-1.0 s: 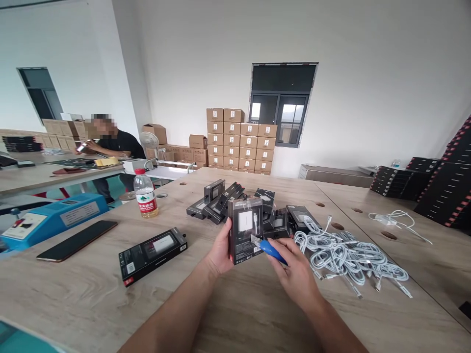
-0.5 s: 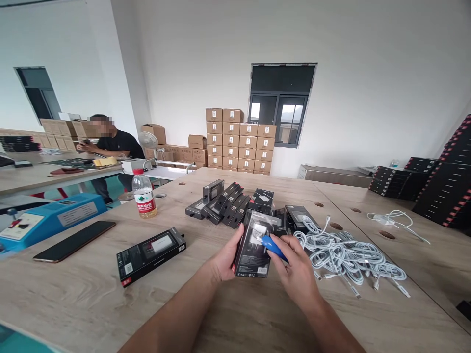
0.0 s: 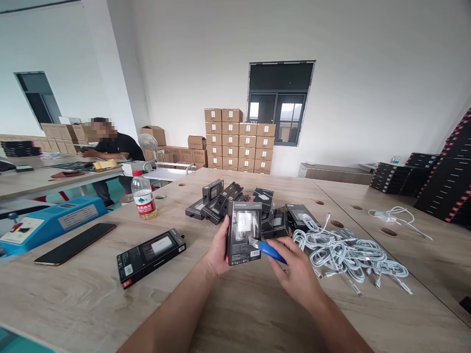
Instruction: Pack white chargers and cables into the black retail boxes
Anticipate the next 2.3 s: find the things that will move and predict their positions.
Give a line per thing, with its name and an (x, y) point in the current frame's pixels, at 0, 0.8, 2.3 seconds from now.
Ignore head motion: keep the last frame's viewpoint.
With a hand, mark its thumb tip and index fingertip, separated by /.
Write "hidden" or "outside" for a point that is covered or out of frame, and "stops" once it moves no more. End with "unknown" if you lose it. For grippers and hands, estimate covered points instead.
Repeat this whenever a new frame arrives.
black retail charger box: (244, 233) (253, 256) (244, 236)
left hand: (231, 216)/(253, 225) (246, 227)/(264, 248) (236, 219)/(247, 227)
right hand: (273, 255)/(266, 242) (274, 252)/(268, 238) (261, 254)/(259, 238)

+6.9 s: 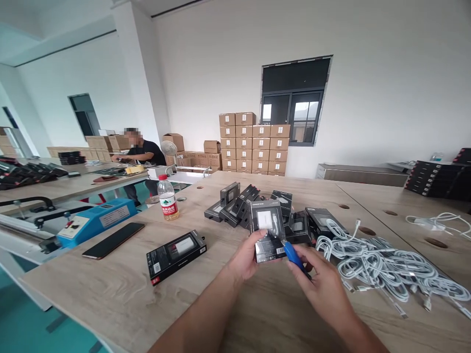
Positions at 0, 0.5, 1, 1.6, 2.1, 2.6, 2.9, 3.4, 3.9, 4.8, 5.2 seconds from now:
black retail charger box: (268, 230) (270, 225) (265, 225) (272, 232) (266, 233) (272, 235) (277, 247) (284, 251) (283, 249) (267, 236) (284, 257)
blue utility knife: (294, 257) (296, 266) (288, 277) (304, 265) (358, 283) (444, 342) outside stops
left hand: (266, 229)/(272, 232) (278, 248)/(275, 235) (265, 230)/(273, 231) (274, 239)/(278, 229) (256, 221)/(270, 222) (257, 221)/(277, 227) (267, 228)/(284, 238) (276, 233)/(294, 246) (278, 233)/(292, 245) (257, 218)/(275, 224) (281, 240)/(291, 252)
right hand: (292, 261)/(289, 248) (286, 258)/(284, 253) (274, 260)/(276, 259) (296, 241)/(297, 245) (344, 259)/(352, 248) (394, 287)/(402, 291) (294, 246)/(304, 250) (293, 256)/(288, 259) (294, 252)/(292, 259) (302, 249)/(301, 255) (299, 252)/(314, 273)

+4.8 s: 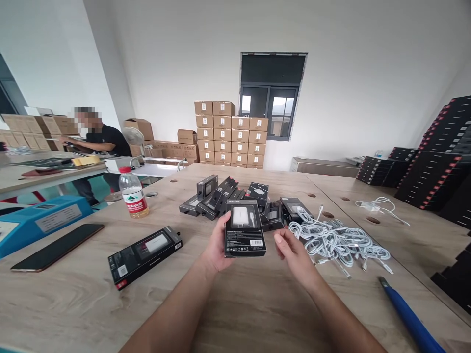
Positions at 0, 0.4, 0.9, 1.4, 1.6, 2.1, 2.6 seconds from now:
black retail charger box: (244, 228) (260, 246) (261, 252) (279, 286) (271, 262) (241, 226) (266, 246)
clear plastic wrap: hidden hidden (279, 240) (297, 232) (299, 231) (289, 300) (315, 318)
left hand: (234, 212)/(252, 217) (258, 231)/(266, 241) (261, 238)/(269, 249) (268, 281)/(281, 263) (269, 245)/(271, 239) (237, 219)/(239, 217) (262, 236)/(268, 240)
right hand: (276, 237)/(275, 242) (273, 240)/(285, 257) (282, 238)/(281, 245) (303, 220)/(305, 229) (306, 216)/(306, 233) (269, 276)/(282, 290) (303, 246)/(292, 263)

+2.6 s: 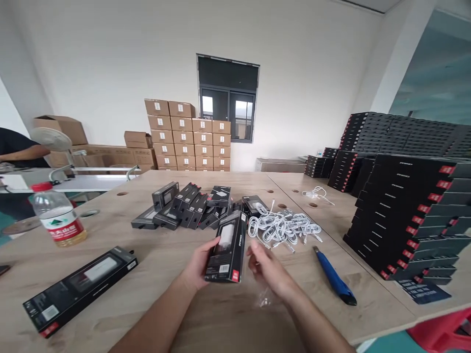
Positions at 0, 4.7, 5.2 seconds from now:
black retail charger box: (227, 247) (155, 265) (159, 271)
left hand: (223, 239)/(229, 241) (214, 265)/(216, 240) (221, 270)/(221, 246)

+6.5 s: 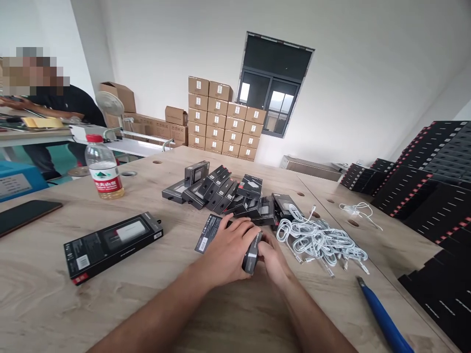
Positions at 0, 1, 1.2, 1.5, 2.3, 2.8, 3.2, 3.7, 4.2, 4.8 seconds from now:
black retail charger box: (230, 243) (197, 231) (186, 244) (186, 244) (186, 244) (186, 244) (186, 244) (186, 244) (186, 244) (204, 235)
clear tray with white charger: hidden (262, 226) (257, 235) (246, 246) (248, 232) (244, 234) (247, 239) (245, 245) (260, 228) (251, 225)
coiled white cable: hidden (246, 227) (243, 241) (233, 260) (261, 235) (260, 249) (278, 242) (299, 225) hidden hidden
left hand: (250, 268)/(264, 232) (218, 255)/(223, 213) (226, 239)/(218, 202) (246, 239)/(247, 235) (243, 224)/(242, 217) (237, 238)/(247, 227) (243, 242)/(251, 223) (240, 241)/(248, 231) (229, 234)/(224, 209) (227, 255)/(230, 215)
right hand: (256, 248)/(252, 242) (281, 221)/(286, 227) (279, 223)/(281, 224) (272, 224)/(275, 219) (253, 240)/(262, 245) (258, 245)/(247, 234) (258, 239)/(252, 221) (294, 218)/(305, 209) (279, 221)/(275, 222) (271, 226)/(275, 213)

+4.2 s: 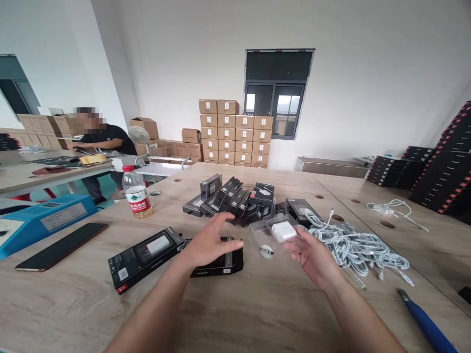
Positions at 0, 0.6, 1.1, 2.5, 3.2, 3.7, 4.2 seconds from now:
black retail charger box: (213, 257) (217, 246) (219, 255) (274, 261) (261, 266) (256, 272) (264, 249)
clear tray with white charger: (275, 235) (266, 233) (269, 242) (273, 264) (266, 267) (260, 271) (267, 246)
left hand: (244, 243)/(238, 219) (244, 264)/(245, 224) (249, 275)/(251, 228) (272, 267)/(254, 215) (259, 248)/(261, 234) (258, 249)/(267, 250) (268, 298)/(259, 228)
right hand: (294, 228)/(290, 229) (285, 233)/(290, 219) (281, 245)/(288, 228) (313, 229)/(308, 220) (290, 246)/(293, 239) (289, 256)/(286, 254) (287, 244)/(284, 235)

